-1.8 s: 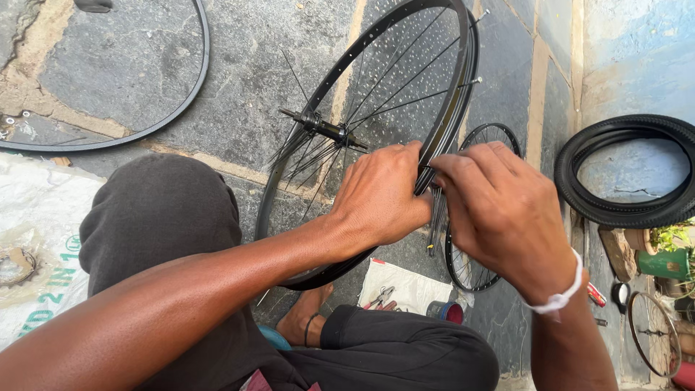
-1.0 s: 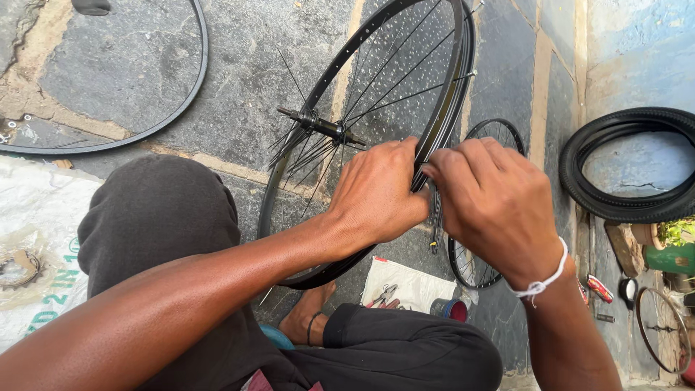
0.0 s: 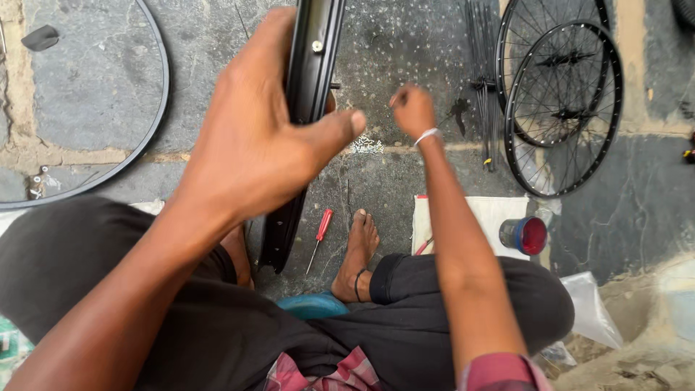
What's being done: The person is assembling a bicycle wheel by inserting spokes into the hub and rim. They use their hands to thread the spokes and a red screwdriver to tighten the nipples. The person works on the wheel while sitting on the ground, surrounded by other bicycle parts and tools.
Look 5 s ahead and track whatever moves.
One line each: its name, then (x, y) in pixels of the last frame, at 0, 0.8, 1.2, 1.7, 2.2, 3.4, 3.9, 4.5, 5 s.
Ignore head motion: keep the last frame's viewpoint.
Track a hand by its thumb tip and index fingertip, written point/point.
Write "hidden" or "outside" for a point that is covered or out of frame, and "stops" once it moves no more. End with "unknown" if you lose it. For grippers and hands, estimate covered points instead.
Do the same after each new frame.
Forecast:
partly laced black bicycle wheel: (313, 87) (346, 45) (331, 74) (308, 87) (301, 91) (336, 87) (351, 81) (348, 88) (351, 95)
small silver spoke nipple: hidden hidden (447, 6) (375, 107) (368, 111) hidden hidden hidden hidden
left hand: (351, 123)/(314, 46) (354, 148)/(348, 103) (375, 160)/(382, 93) (382, 170)/(381, 118) (376, 170)/(379, 123) (266, 104)/(266, 45) (252, 105)/(249, 43) (251, 115)/(249, 53) (258, 111)/(254, 51)
right hand: (400, 96)/(397, 97) (366, 148)/(373, 144) (454, 21)/(450, 18) (381, 114)/(380, 102) (376, 118)/(378, 109) (281, 106)/(232, 98) (265, 104)/(221, 109) (255, 103)/(216, 101) (262, 104)/(223, 89)

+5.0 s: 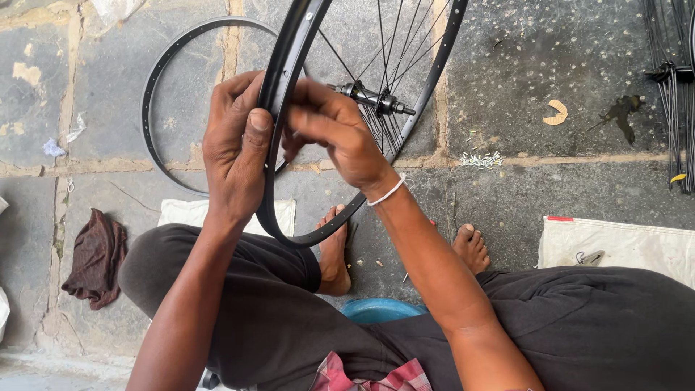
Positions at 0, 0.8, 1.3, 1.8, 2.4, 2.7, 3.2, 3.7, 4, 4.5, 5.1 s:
partly laced black bicycle wheel: (364, 100) (361, 99) (361, 97) (338, 68) (333, 58) (355, 78) (352, 78) (351, 72) (356, 65) (347, 77) (346, 75)
left hand: (262, 120)/(274, 83) (265, 121)/(278, 87) (264, 122)/(276, 85) (282, 122)/(292, 139) (325, 126)/(302, 80) (333, 133)/(313, 85) (331, 122)/(311, 78) (336, 112)/(312, 77) (345, 124)/(320, 87) (336, 112)/(311, 82) (330, 113)/(306, 75)
right hand: (296, 118)/(274, 113) (293, 116)/(268, 112) (289, 128)/(267, 112) (442, 63)/(450, 53) (349, 132)/(338, 119) (358, 131)/(364, 124) (362, 128)/(368, 129) (323, 124)/(324, 118) (295, 55)/(305, 25) (357, 123)/(362, 123) (365, 123)/(374, 120)

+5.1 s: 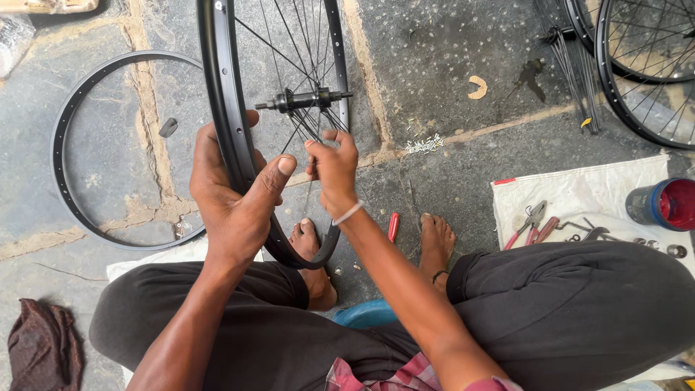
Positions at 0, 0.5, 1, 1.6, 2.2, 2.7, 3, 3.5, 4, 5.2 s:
partly laced black bicycle wheel: (289, 102) (303, 120) (287, 117) (281, 74) (272, 122) (264, 135) (259, 140) (259, 137) (309, 121) (338, 115)
small silver spoke nipple: (218, 5) (243, 30) (259, 100) (275, 6) (285, 28) (279, 34) (278, 36) (275, 24) (263, 47) (258, 48)
small silver spoke nipple: hidden hidden hidden hidden (340, 63) (286, 151) hidden hidden hidden hidden
left hand: (293, 156)/(256, 120) (304, 169)/(283, 122) (312, 183)/(286, 157) (323, 159)/(300, 127) (343, 169)/(322, 145) (346, 176)/(318, 148) (336, 176)/(317, 146) (330, 165)/(313, 137) (250, 158)/(245, 117) (234, 164)/(236, 125)
right hand: (314, 140)/(323, 135) (310, 137)/(305, 119) (449, 137)/(451, 138) (418, 147)/(422, 143) (349, 66)/(340, 51) (297, 154)/(263, 117) (295, 155)/(269, 129) (294, 143)/(308, 133) (285, 145)/(264, 154) (256, 149)/(234, 158)

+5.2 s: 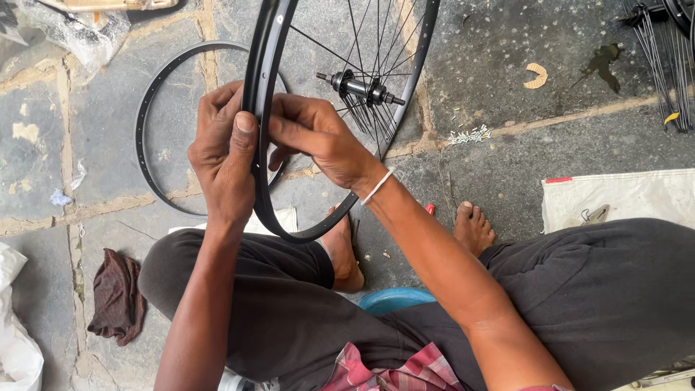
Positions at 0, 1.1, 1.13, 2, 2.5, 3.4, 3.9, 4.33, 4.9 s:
partly laced black bicycle wheel: (350, 89) (319, 78) (318, 78) (312, 116) (302, 118) (304, 120) (306, 119) (308, 118) (313, 116)
red-handled screwdriver: (429, 212) (429, 212) (429, 212) (121, 170) (186, 173) (102, 201) (102, 202) (108, 202) (118, 189)
small silver spoke nipple: (279, 18) hidden hidden (352, 18) (332, 20) (333, 24) (336, 22) (336, 19) (343, 14)
left hand: (249, 121)/(256, 89) (244, 97)/(292, 96) (248, 97)/(297, 101) (384, 126)/(376, 137) (376, 116)/(362, 139) (376, 120)/(369, 140) (381, 120)/(370, 138) (378, 116)/(370, 137) (383, 113)/(381, 125)
right hand: (272, 114)/(253, 122) (434, 139)/(443, 138) (431, 160)/(443, 157) (332, 109)/outside (404, 130)/(470, 73) (337, 156)/(224, 76) (354, 139)/(267, 44) (352, 158)/(275, 26) (362, 138)/(302, 16)

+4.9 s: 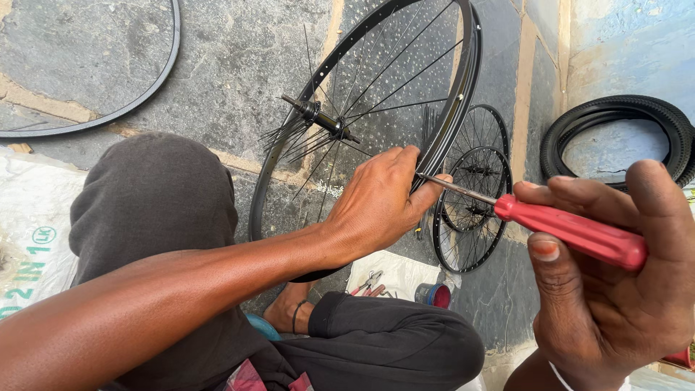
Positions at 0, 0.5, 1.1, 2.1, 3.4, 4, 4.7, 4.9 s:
partly laced black bicycle wheel: (352, 128) (354, 130) (357, 128) (403, 94) (401, 108) (387, 114) (414, 143) (402, 146)
red-handled screwdriver: (530, 216) (530, 228) (552, 223) (343, 233) stops
small silver spoke nipple: (418, 174) (420, 177) (423, 178) hidden (468, 65) (475, 84) hidden hidden
small silver spoke nipple: hidden hidden hidden hidden (488, 117) (431, 154) hidden hidden
left hand: (445, 182)/(414, 180) (450, 182)/(411, 183) (451, 182)/(412, 184) (377, 138)/(375, 115) (429, 172)/(420, 149) (426, 184)/(422, 156) (391, 154)/(377, 166) (380, 145)/(353, 169)
right hand: (551, 236)/(642, 188) (505, 227)/(666, 184) (563, 224)/outside (351, 197)/(359, 192) (500, 116)/(490, 109) (434, 161)/(444, 117) (436, 141)/(429, 133) (371, 145)/(342, 155)

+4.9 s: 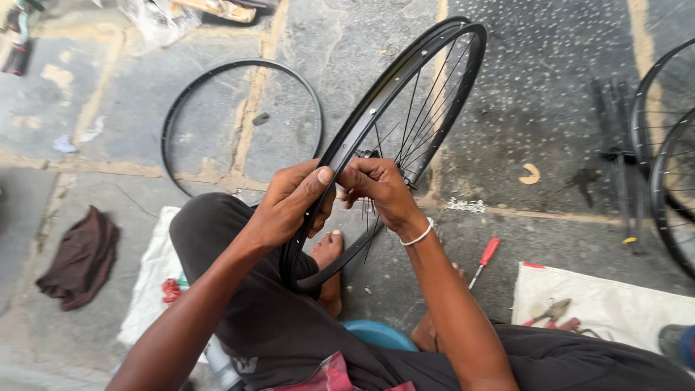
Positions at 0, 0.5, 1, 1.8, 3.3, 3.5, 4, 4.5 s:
partly laced black bicycle wheel: (382, 155) (390, 161) (396, 159) stops
left hand: (322, 167)/(336, 191) (294, 167)/(300, 164) (296, 169)/(299, 161) (298, 188)/(308, 172) (313, 171)/(333, 161) (309, 170)/(324, 166) (317, 176)/(327, 184) (306, 183)/(325, 183)
right hand: (349, 166)/(340, 182) (325, 171)/(330, 193) (332, 168)/(334, 193) (333, 172)/(335, 196) (349, 165)/(335, 192) stops

